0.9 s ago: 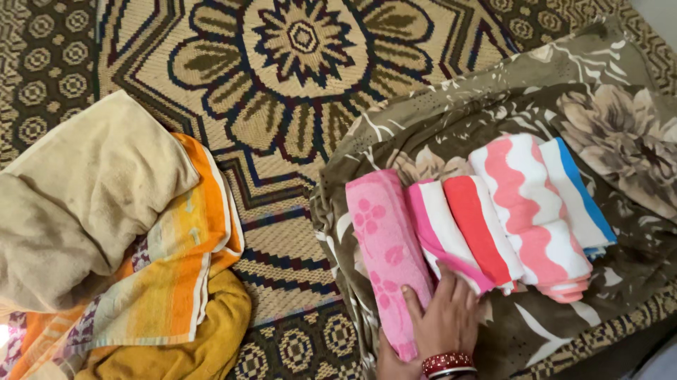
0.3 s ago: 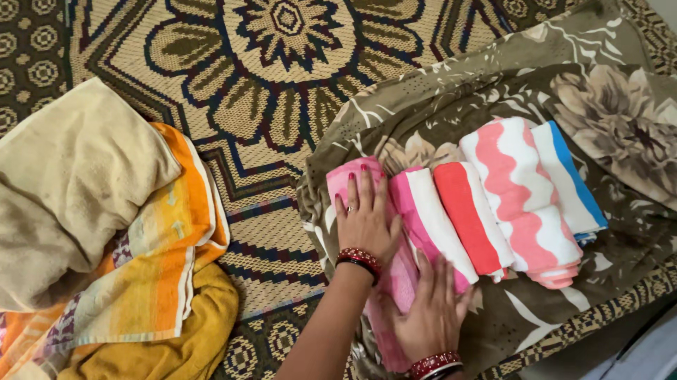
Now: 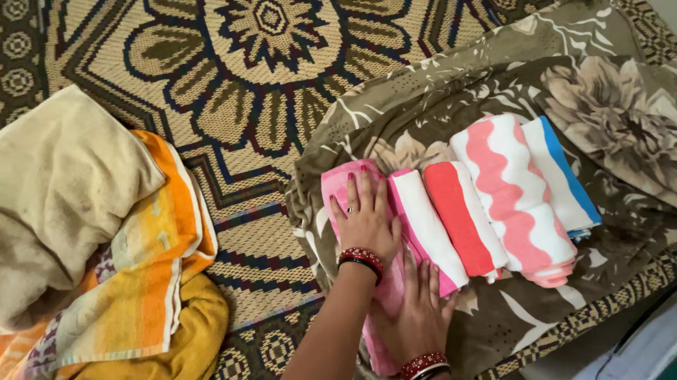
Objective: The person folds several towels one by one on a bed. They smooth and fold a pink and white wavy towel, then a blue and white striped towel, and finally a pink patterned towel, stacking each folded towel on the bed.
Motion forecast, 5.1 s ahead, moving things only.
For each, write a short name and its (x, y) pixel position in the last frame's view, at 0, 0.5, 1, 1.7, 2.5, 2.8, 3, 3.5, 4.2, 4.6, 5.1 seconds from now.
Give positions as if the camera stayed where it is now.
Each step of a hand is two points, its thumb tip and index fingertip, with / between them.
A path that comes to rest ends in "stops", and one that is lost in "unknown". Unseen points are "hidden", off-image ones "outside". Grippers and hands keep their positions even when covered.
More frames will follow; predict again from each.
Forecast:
orange and yellow striped towel: (127, 283) (127, 283) (127, 283) (127, 283) (127, 283) (52, 342) (75, 328) outside hidden outside outside
left hand: (397, 218)/(379, 176) (398, 216)/(382, 175) (396, 211)/(381, 173) outside outside outside outside outside unknown
right hand: (360, 299)/(412, 247) (364, 315)/(411, 269) (369, 334)/(379, 291) outside/(365, 356) outside (195, 326)/(195, 310) (199, 316)/(215, 300) outside unknown

